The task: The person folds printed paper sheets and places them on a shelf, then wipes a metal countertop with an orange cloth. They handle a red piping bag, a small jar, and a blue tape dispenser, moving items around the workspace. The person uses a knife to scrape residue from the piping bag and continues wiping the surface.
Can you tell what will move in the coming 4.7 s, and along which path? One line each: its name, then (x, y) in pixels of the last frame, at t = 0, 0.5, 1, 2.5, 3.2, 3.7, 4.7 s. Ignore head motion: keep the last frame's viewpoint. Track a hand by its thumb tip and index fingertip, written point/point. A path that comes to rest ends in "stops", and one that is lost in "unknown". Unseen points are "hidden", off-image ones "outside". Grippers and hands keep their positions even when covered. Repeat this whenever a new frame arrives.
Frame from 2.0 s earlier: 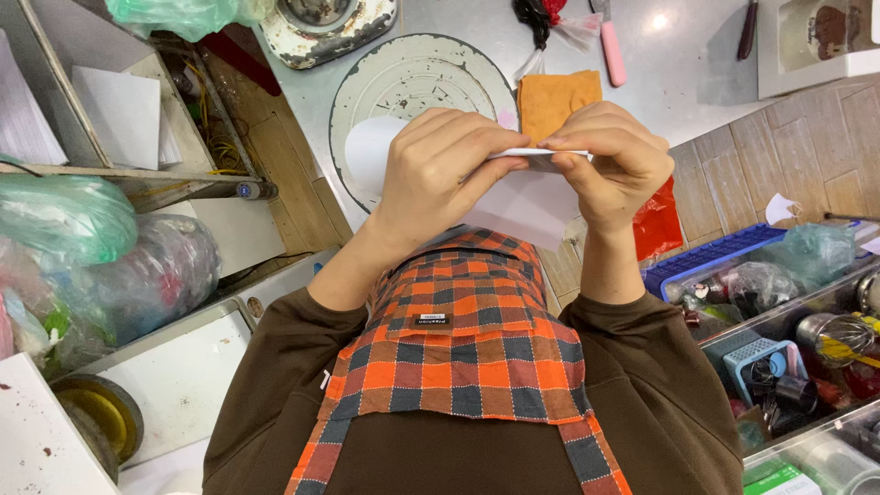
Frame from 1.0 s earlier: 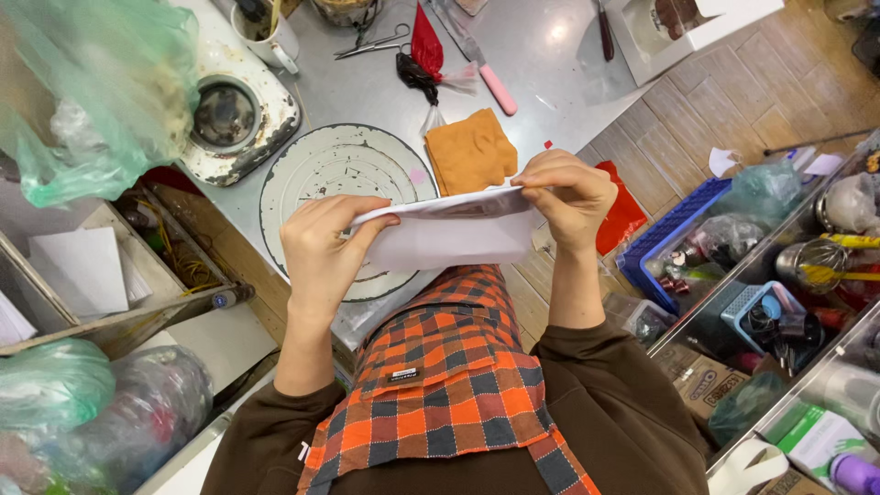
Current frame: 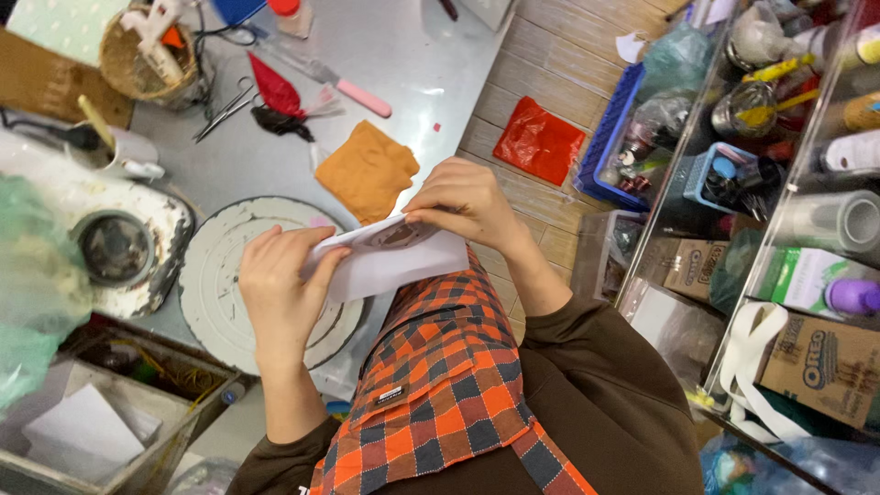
printed white paper sheet: (385, 252) (425, 222) (435, 234) (607, 248) (654, 300) (700, 274) (684, 287)
left hand: (346, 249)/(328, 234) (397, 212)/(389, 197) (437, 207)/(432, 200) (597, 231)/(587, 206) (615, 270)/(620, 263) (699, 262)/(714, 254) (699, 269)/(698, 266)
right hand: (410, 216)/(412, 207) (443, 207)/(447, 194) (452, 211)/(456, 200) (698, 225)/(693, 211) (730, 289)/(749, 266) (707, 259)/(719, 255) (711, 276)/(723, 278)

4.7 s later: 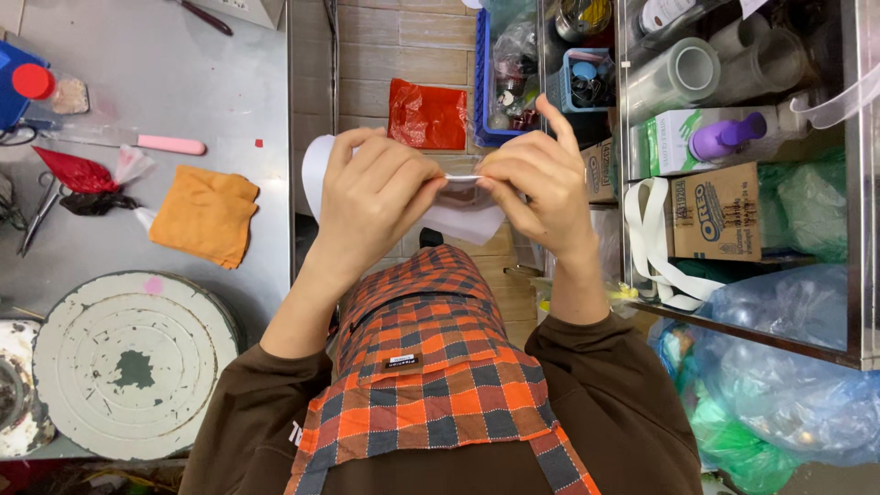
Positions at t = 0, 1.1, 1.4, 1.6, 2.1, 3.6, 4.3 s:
printed white paper sheet: (447, 199) (485, 198) (485, 203) (487, 211) (486, 221) (503, 216) (483, 181)
left hand: (443, 177)/(430, 174) (480, 181)/(467, 175) (479, 186)/(471, 180) (495, 189)/(484, 182) (499, 190)/(491, 182) (432, 205)/(430, 201) (445, 183)/(447, 167)
right hand: (478, 178)/(488, 175) (534, 167)/(539, 157) (529, 172)/(533, 166) (516, 178)/(519, 172) (508, 179)/(517, 173) (585, 148)/(583, 148) (539, 139)/(537, 98)

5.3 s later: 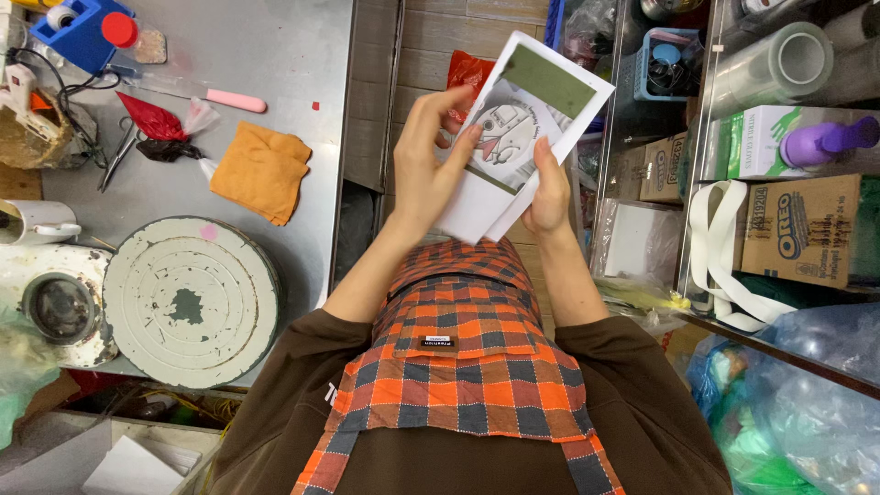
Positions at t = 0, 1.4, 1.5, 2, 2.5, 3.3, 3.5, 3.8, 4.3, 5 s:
printed white paper sheet: (516, 135) (495, 175) (496, 175) (494, 184) (520, 156) (504, 101) (502, 105) (495, 106) (494, 133) (501, 148)
left hand: (476, 131)/(470, 94) (502, 141)/(495, 132) (500, 138)/(492, 134) (506, 143)/(497, 139) (442, 141)/(433, 142) (468, 134)/(471, 110) (475, 149)/(474, 99) (470, 145)/(464, 103) (483, 146)/(483, 123) (475, 169)/(462, 157)
right hand: (545, 139)/(515, 117) (510, 135)/(514, 128) (513, 141)/(519, 124) (530, 129)/(531, 132) (616, 87)/(612, 91) (528, 137)/(589, 59) (509, 158)/(556, 83) (508, 148)/(521, 120) (504, 151)/(518, 140) (526, 172)/(543, 161)

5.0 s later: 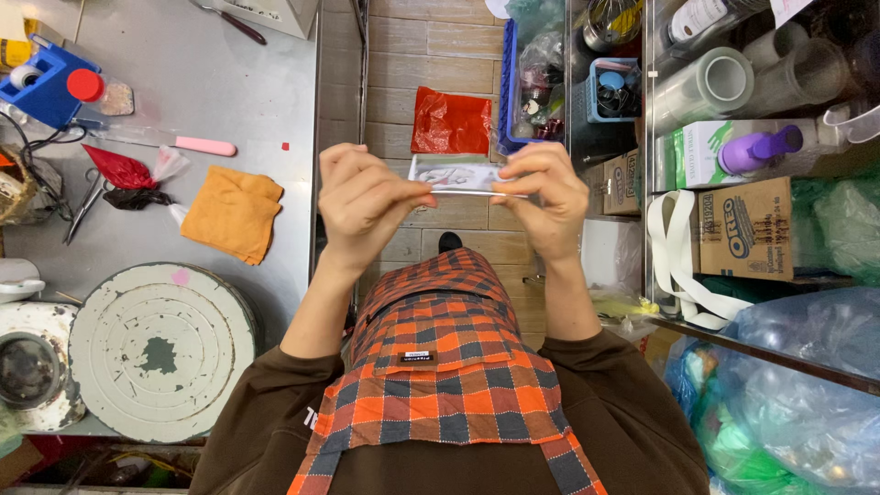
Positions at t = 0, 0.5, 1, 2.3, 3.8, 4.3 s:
printed white paper sheet: (461, 177) (448, 185) (416, 129) (557, 135) (508, 236) (614, 295)
left hand: (438, 199)/(424, 189) (427, 188)/(405, 184) (405, 174)/(417, 184) (506, 141)/(508, 134) (512, 173)/(514, 173) (632, 208)/(658, 197)
right hand: (486, 197)/(500, 186) (476, 193)/(486, 191) (434, 222)/(454, 192) (561, 163)/(563, 158) (545, 238)/(551, 231) (663, 311)/(687, 300)

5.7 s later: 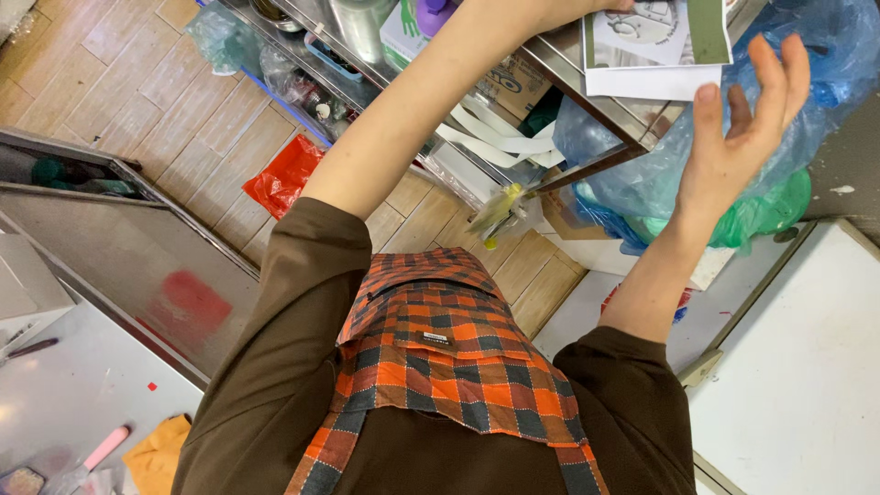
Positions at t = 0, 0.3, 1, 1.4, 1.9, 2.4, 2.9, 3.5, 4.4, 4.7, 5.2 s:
orange cloth: (158, 456) (158, 456) (158, 456) (158, 456) (158, 456) (159, 477) (180, 461) (165, 478) stops
small red square scrap: (151, 386) (151, 386) (151, 386) (151, 386) (151, 386) (151, 386) (151, 386) (151, 386) (96, 382) (77, 380) hidden
right hand: (703, 82)/(751, 48) (697, 139)/(719, 126) (341, 245)/(335, 240) (218, 429)/(205, 433) (214, 456)/(190, 459) (216, 381)/(168, 390) (146, 392)/(124, 395) (148, 366)/(128, 364) (176, 386)/(133, 386) (95, 383)/(73, 382) (117, 368)/(99, 366)

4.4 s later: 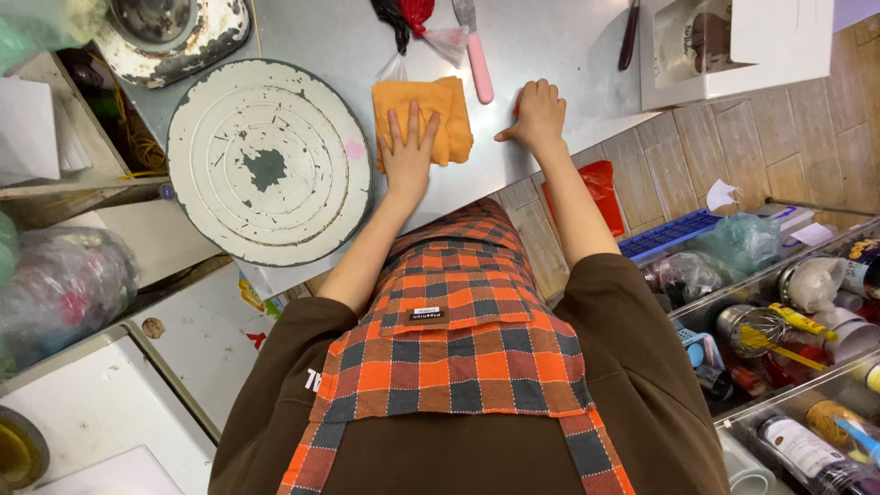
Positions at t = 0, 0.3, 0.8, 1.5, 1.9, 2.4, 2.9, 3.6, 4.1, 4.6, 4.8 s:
orange cloth: (422, 122) (422, 122) (422, 122) (422, 122) (422, 122) (422, 122) (416, 119) (437, 164) (563, 89) outside outside
small red square scrap: (550, 79) (562, 62) hidden hidden outside outside hidden hidden hidden hidden hidden
left hand: (415, 154)/(434, 113) (417, 153)/(435, 112) (416, 155)/(434, 114) (416, 155)/(433, 113) (430, 145)/(417, 123) unknown
right hand: (497, 140)/(522, 104) (545, 68)/(559, 44) (547, 94)/(557, 70) (529, 135)/(540, 127) (439, 139)/(449, 126) (299, 168)/(290, 135) (388, 162)/(398, 122) (421, 191)/(413, 163) (534, 104)/(553, 73) unknown

